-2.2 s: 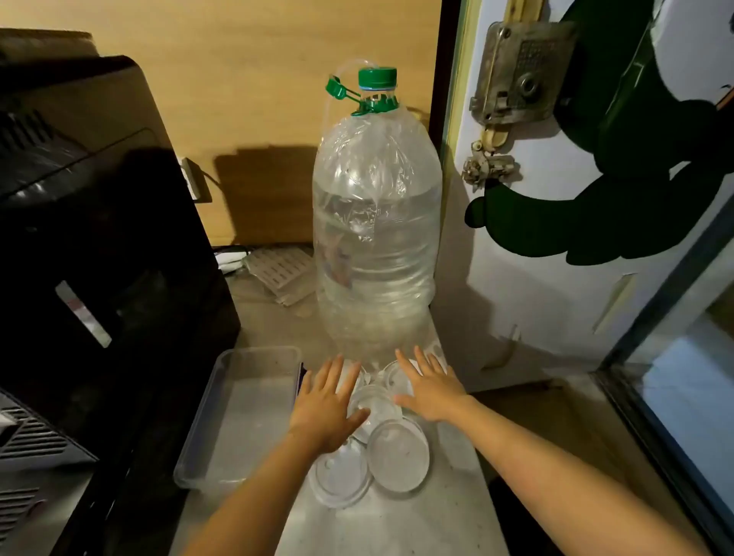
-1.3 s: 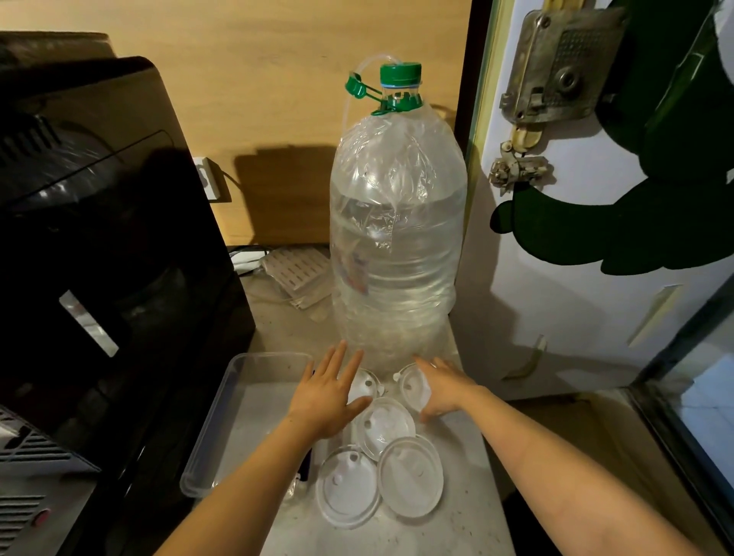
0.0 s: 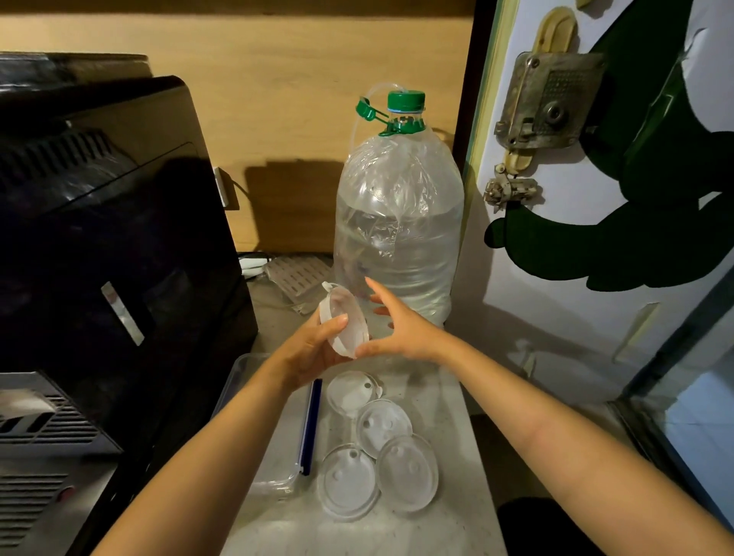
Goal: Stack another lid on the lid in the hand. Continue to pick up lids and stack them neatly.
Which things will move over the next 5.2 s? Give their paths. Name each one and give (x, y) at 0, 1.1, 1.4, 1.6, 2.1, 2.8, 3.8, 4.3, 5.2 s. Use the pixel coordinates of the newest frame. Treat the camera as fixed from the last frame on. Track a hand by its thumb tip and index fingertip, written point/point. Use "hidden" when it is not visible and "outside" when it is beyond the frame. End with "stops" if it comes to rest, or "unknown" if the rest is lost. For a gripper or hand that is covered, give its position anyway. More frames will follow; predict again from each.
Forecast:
translucent plastic cup lid: (345, 321) (320, 354) (318, 355) (319, 354) (321, 347) (312, 322) (318, 332) (308, 342) (302, 339)
translucent plastic cup lid: (383, 426) (368, 427) (372, 409) (369, 396) (369, 345) (334, 327) (332, 332) (323, 343) (316, 340)
translucent plastic cup lid: (407, 472) (407, 472) (407, 472) (407, 472) (407, 472) (407, 472) (407, 472) (400, 408) (387, 351)
left hand: (357, 323)/(364, 303) (311, 337)/(330, 335) (316, 342)/(327, 334) (322, 355)/(331, 332) (329, 357)/(333, 325) (339, 341)/(349, 305) (344, 352)/(346, 306) (333, 364)/(337, 319) (331, 361)/(330, 315)
right hand: (349, 351)/(366, 276) (349, 441)/(380, 392) (350, 418)/(383, 379) (344, 402)/(377, 369) (347, 337)/(376, 308) (310, 321)/(334, 284) (324, 320)/(329, 294) (371, 409)/(410, 371) (368, 368)/(400, 328)

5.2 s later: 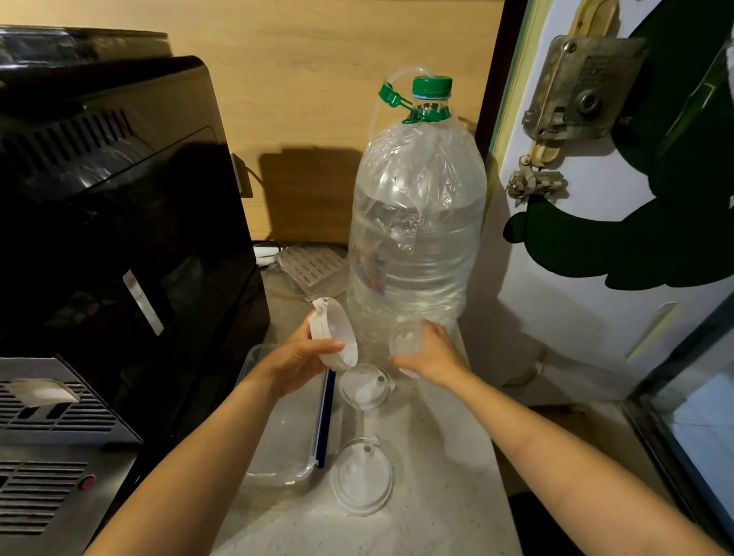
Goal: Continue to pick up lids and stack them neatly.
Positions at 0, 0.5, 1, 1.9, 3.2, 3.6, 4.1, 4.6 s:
translucent plastic cup lid: (321, 332) (325, 311) (331, 306) (302, 325) (264, 339) (285, 334) (330, 311) hidden
translucent plastic cup lid: (336, 334) (336, 315) (338, 307) (309, 325) (271, 339) (292, 334) (336, 311) hidden
translucent plastic cup lid: (407, 347) (367, 307) (362, 307) (327, 326) (288, 337) (311, 333) (357, 313) hidden
translucent plastic cup lid: (365, 386) (365, 386) (365, 386) (365, 386) (349, 389) (362, 346) (390, 270) (372, 285)
left hand: (352, 356)/(348, 308) (353, 325)/(368, 295) (361, 319)/(377, 291) (336, 343)/(335, 305) (298, 352)/(297, 315) (319, 348)/(317, 312) (365, 321)/(360, 294) (365, 303)/(371, 281)
right hand: (384, 363)/(417, 323) (347, 332)/(369, 265) (340, 340)/(352, 265) (344, 328)/(353, 283) (361, 403)/(334, 366) (360, 367)/(342, 323) (377, 281)/(413, 254) (370, 309)/(385, 276)

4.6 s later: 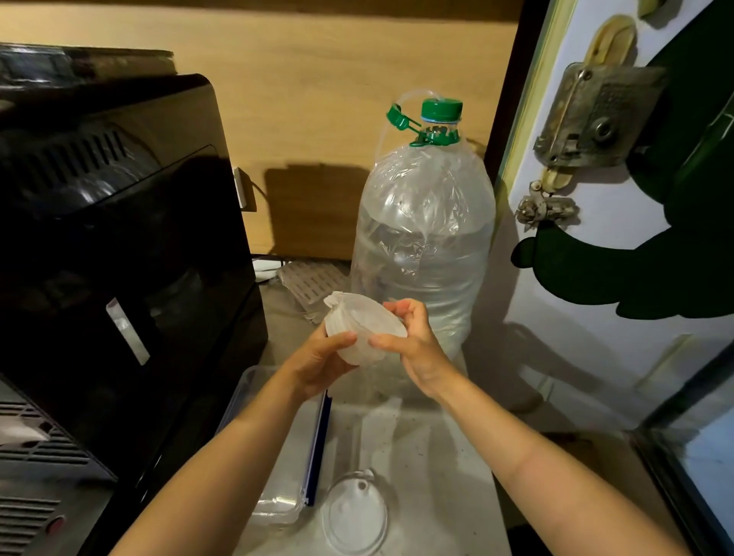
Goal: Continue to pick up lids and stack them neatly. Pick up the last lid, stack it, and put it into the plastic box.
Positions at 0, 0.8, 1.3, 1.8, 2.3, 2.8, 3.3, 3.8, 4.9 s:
translucent plastic cup lid: (372, 322) (350, 337) (325, 361) (316, 413) (310, 446) (305, 452) (326, 412) (351, 411) hidden
translucent plastic cup lid: (354, 515) (354, 515) (354, 515) (354, 515) (348, 523) (357, 517) (393, 382) (370, 337) (341, 353)
left hand: (364, 337)/(372, 308) (359, 348)/(366, 316) (337, 376)/(339, 335) (320, 425)/(327, 378) (318, 450)/(321, 401) (316, 454)/(318, 398) (331, 415)/(334, 368) (354, 410)/(363, 350) (329, 381)/(341, 335)
right hand: (369, 342)/(386, 305) (343, 371)/(346, 303) (323, 397)/(331, 321) (353, 480)/(354, 402) (370, 531)/(317, 488) (372, 529)/(319, 488) (388, 417)/(375, 341) (354, 374)/(392, 311) (326, 390)/(337, 332)

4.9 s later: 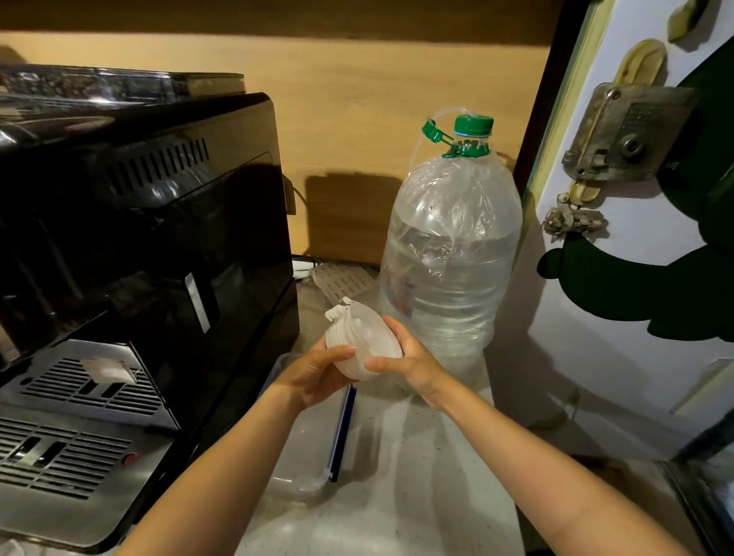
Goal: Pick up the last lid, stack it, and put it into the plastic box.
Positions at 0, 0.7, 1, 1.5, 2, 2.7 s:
translucent plastic cup lid: (372, 338) (365, 333) (360, 335) (330, 338) (311, 383) (311, 419)
left hand: (363, 355)/(372, 323) (367, 346)/(373, 318) (365, 347)/(370, 320) (343, 354)/(338, 318) (320, 405)/(303, 347) (318, 434)/(310, 383)
right hand: (357, 367)/(367, 322) (343, 359)/(366, 308) (340, 367)/(357, 311) (322, 373)/(334, 304) (308, 383)/(310, 369) (315, 424)/(319, 402)

